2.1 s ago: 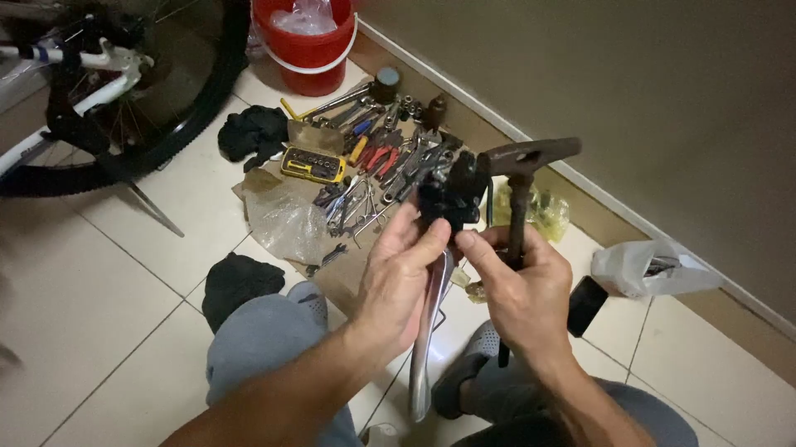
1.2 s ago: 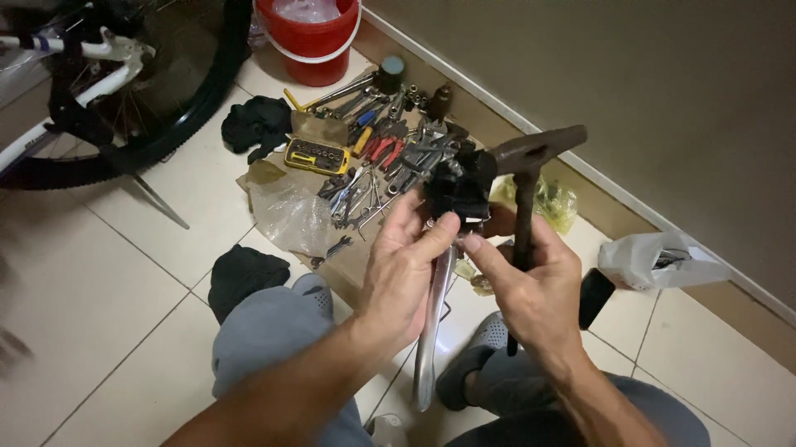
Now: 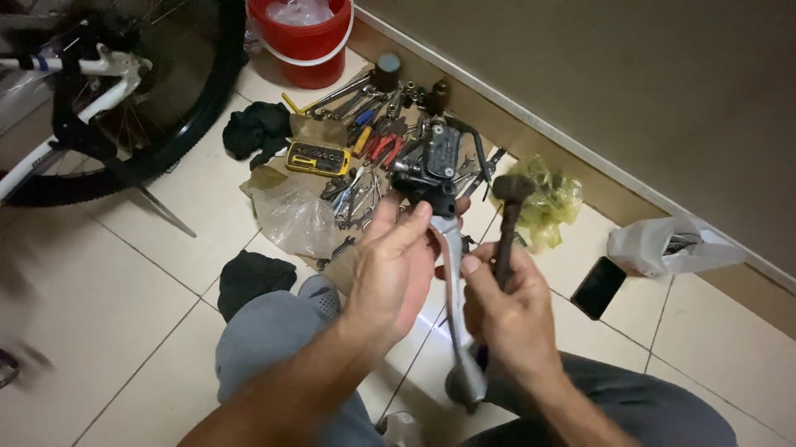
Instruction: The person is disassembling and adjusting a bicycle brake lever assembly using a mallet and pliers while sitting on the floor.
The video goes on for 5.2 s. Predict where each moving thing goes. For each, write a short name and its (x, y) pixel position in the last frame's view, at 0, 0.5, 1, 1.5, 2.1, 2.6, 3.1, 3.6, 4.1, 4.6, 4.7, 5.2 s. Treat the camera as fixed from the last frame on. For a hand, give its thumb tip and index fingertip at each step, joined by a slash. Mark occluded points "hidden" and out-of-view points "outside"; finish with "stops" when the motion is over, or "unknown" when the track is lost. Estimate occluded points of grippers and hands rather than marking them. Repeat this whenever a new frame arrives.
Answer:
rusty metal hammer: (506, 246) (505, 261) (498, 267) (494, 264) (501, 268) (484, 273) (485, 278) (447, 305) (436, 299) (437, 306) (440, 303) (470, 232)
black brake master cylinder with cable: (432, 168) (452, 184) (445, 201) (442, 195) (448, 201) (422, 211) (396, 211) (376, 229) (379, 238) (382, 219) (373, 206) (372, 183)
silver brake lever: (455, 304) (453, 311) (466, 319) (465, 312) (481, 318) (470, 315) (458, 302) (432, 306) (424, 302) (416, 306) (414, 307) (396, 317)
left hand: (426, 208)/(429, 182) (444, 230)/(422, 186) (453, 219)/(410, 168) (453, 220)/(428, 191) (454, 208)/(431, 182) (419, 192)/(440, 206) (387, 195)/(379, 206) (371, 210)/(392, 217) (375, 213)/(368, 209) (369, 204)/(368, 203) (355, 183)/(372, 194) (326, 162)/(371, 181)
right hand: (465, 259)/(472, 266) (475, 278)/(481, 282) (469, 275)/(474, 284) (467, 271)/(471, 278) (477, 274)/(484, 283) (468, 290)/(468, 291) (464, 282)/(467, 285) (440, 309)/(445, 315) (443, 307)/(442, 315) (427, 299)/(431, 312) (435, 297)/(439, 309) (463, 243)/(450, 241)

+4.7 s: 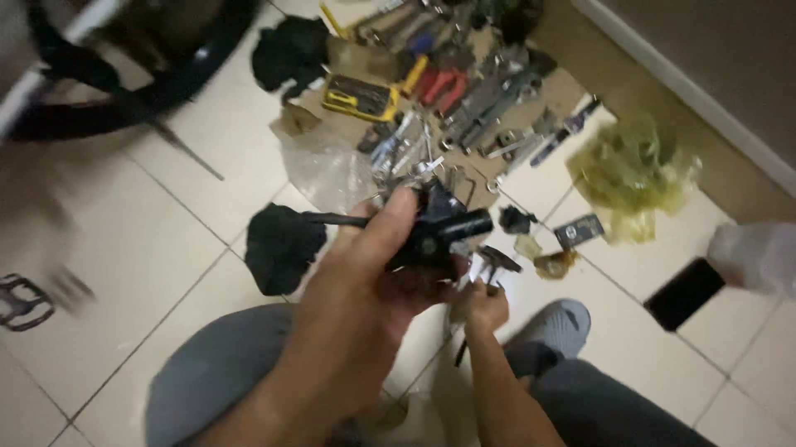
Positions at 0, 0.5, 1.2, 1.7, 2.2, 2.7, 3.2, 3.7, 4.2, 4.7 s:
rusty metal hammer: (485, 286) (558, 265) (573, 388) (569, 385) (576, 378) (543, 360) (615, 398) (626, 430) (574, 316) (452, 294)
black brake master cylinder with cable: (425, 231) (428, 212) (448, 247) (457, 254) (460, 259) (458, 261) (472, 263) (471, 270) (437, 272) (325, 247)
left hand: (402, 196)/(425, 208) (357, 178)/(427, 202) (385, 224)/(425, 206) (400, 221)/(440, 220) (405, 232)/(443, 215) (404, 231)/(445, 241) (420, 230)/(452, 203) (417, 240)/(459, 221) (463, 304)/(443, 270) (337, 277)/(330, 228)
right hand: (480, 279)/(482, 291) (545, 279)/(524, 265) (556, 446)/(593, 409) (552, 439)/(593, 401) (556, 431)/(605, 397) (532, 422)/(569, 386) (563, 439)/outside outside (567, 292)/(573, 323) (444, 271)/(443, 288)

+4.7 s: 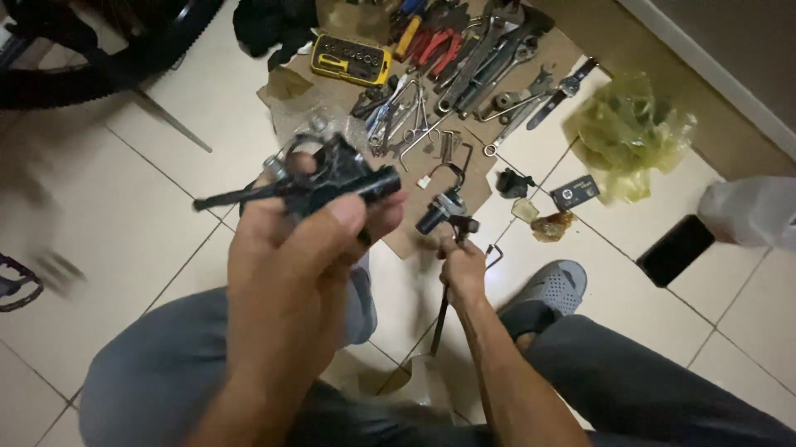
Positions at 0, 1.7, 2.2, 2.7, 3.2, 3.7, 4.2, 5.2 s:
rusty metal hammer: (454, 255) (416, 225) (438, 307) stops
black brake master cylinder with cable: (336, 184) (317, 325) (362, 325) (414, 210) (502, 252) (559, 309) (569, 312) (581, 282)
small silver bolt: hidden hidden hidden hidden (488, 188) (547, 237) (570, 246) (593, 212)
left hand: (352, 211)/(337, 167) (289, 357)/(301, 325) (337, 253)/(350, 232) (429, 234)/(399, 173) (485, 226)/(486, 162) (533, 264)/(543, 211) (560, 256)/(565, 216) (597, 302)/(582, 242)
right hand: (444, 233)/(444, 250) (401, 203)/(410, 206) (448, 151)/(450, 159) (439, 214)/(404, 184) (510, 255)/(487, 220) (563, 317)/(538, 281) (576, 319)/(551, 269) (579, 294)/(574, 230)

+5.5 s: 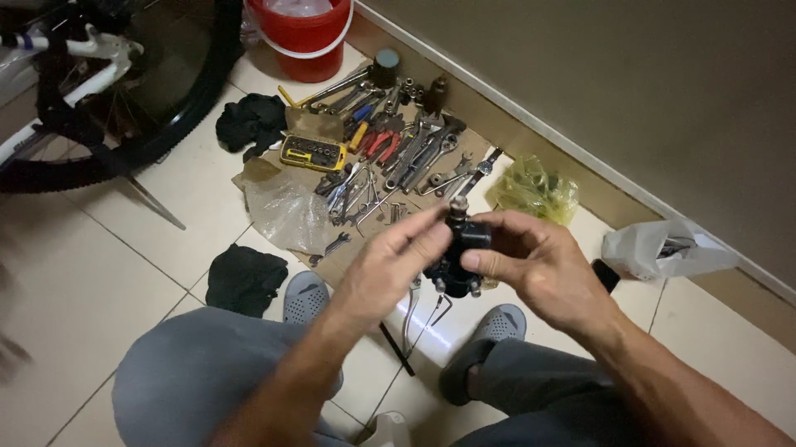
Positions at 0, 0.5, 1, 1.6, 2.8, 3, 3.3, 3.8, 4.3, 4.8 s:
black brake master cylinder with cable: (460, 255) (467, 268) (468, 270) (470, 272) (468, 271) (466, 271) stops
small silver bolt: (458, 207) (445, 224) (442, 227) (444, 232) (446, 229) (442, 228) stops
left hand: (435, 228)/(450, 208) (453, 228)/(449, 213) (447, 230)/(447, 211) (438, 229)/(457, 213) (437, 227)/(455, 212) (437, 226)/(445, 207) (440, 225)/(444, 212) (441, 233)/(450, 210) (440, 229)/(448, 219) (436, 224)/(442, 211)
right hand: (462, 263)/(458, 225) (459, 268)/(450, 232) (462, 269)/(451, 238) (463, 274)/(452, 234) (461, 275)/(449, 235) (459, 275)/(449, 235) (454, 281)/(445, 242) (460, 278)/(448, 240) (451, 281)/(442, 245) (454, 282)/(444, 246)

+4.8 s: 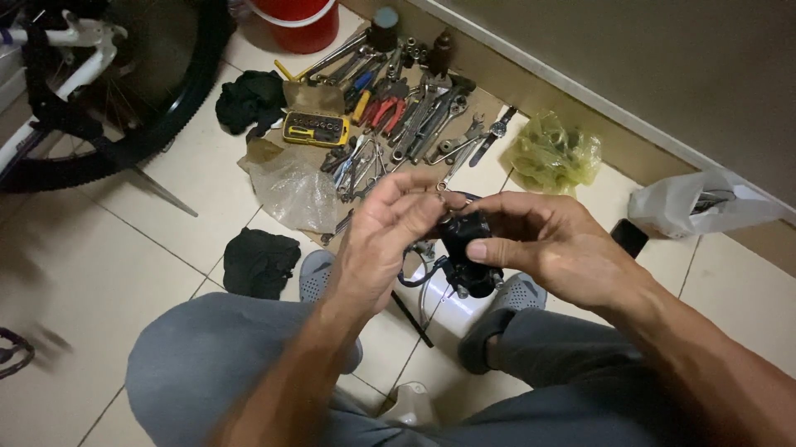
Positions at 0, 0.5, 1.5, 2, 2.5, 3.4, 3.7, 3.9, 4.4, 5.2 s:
black brake master cylinder with cable: (470, 251) (474, 252) (483, 247) (488, 244) (493, 250) stops
small silver bolt: (443, 205) (443, 206) (436, 221) (436, 222) (441, 233) stops
left hand: (435, 195)/(444, 180) (434, 204)/(454, 187) (447, 245)/(456, 205) (449, 229)/(453, 202) (446, 235)/(451, 219) (445, 227)/(441, 226) (442, 230)/(443, 224) (442, 225)/(442, 208) (437, 232)/(445, 207) (439, 232)/(441, 207)
right hand: (459, 257)/(447, 218) (475, 256)/(454, 220) (477, 258)/(464, 220) (477, 258)/(471, 213) (480, 262)/(470, 216) (482, 260)/(474, 213) (484, 261)/(472, 215) (483, 262)/(473, 214) (486, 262)/(473, 218) (484, 264)/(473, 220)

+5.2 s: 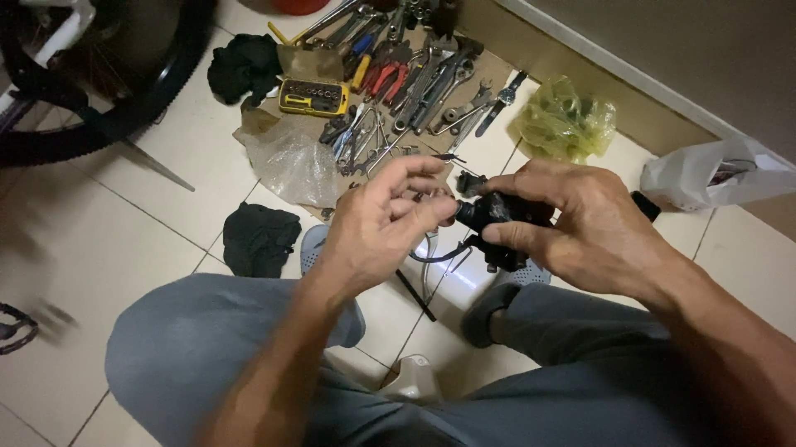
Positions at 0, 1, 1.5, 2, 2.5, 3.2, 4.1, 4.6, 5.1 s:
black brake master cylinder with cable: (505, 223) (507, 221) (510, 221) (509, 221) (507, 221) (507, 221) (513, 212) (525, 213) (525, 213)
small silver bolt: (444, 205) (444, 202) (446, 200) (445, 200) (441, 200) (441, 200) (424, 184) (420, 181) (432, 187)
left hand: (444, 204)/(446, 177) (442, 210)/(447, 188) (442, 209)/(454, 181) (443, 207)/(449, 183) (450, 203)/(444, 189) (450, 210)/(450, 186) (411, 176)/(439, 170) (409, 172)/(437, 172) (441, 203)/(448, 173)
right hand: (491, 238)/(481, 191) (493, 238)/(481, 189) (496, 237)/(482, 194) (494, 240)/(481, 191) (493, 243)/(479, 191) (493, 243)/(482, 187) (509, 235)/(498, 187) (529, 231)/(510, 189) (529, 233)/(511, 187)

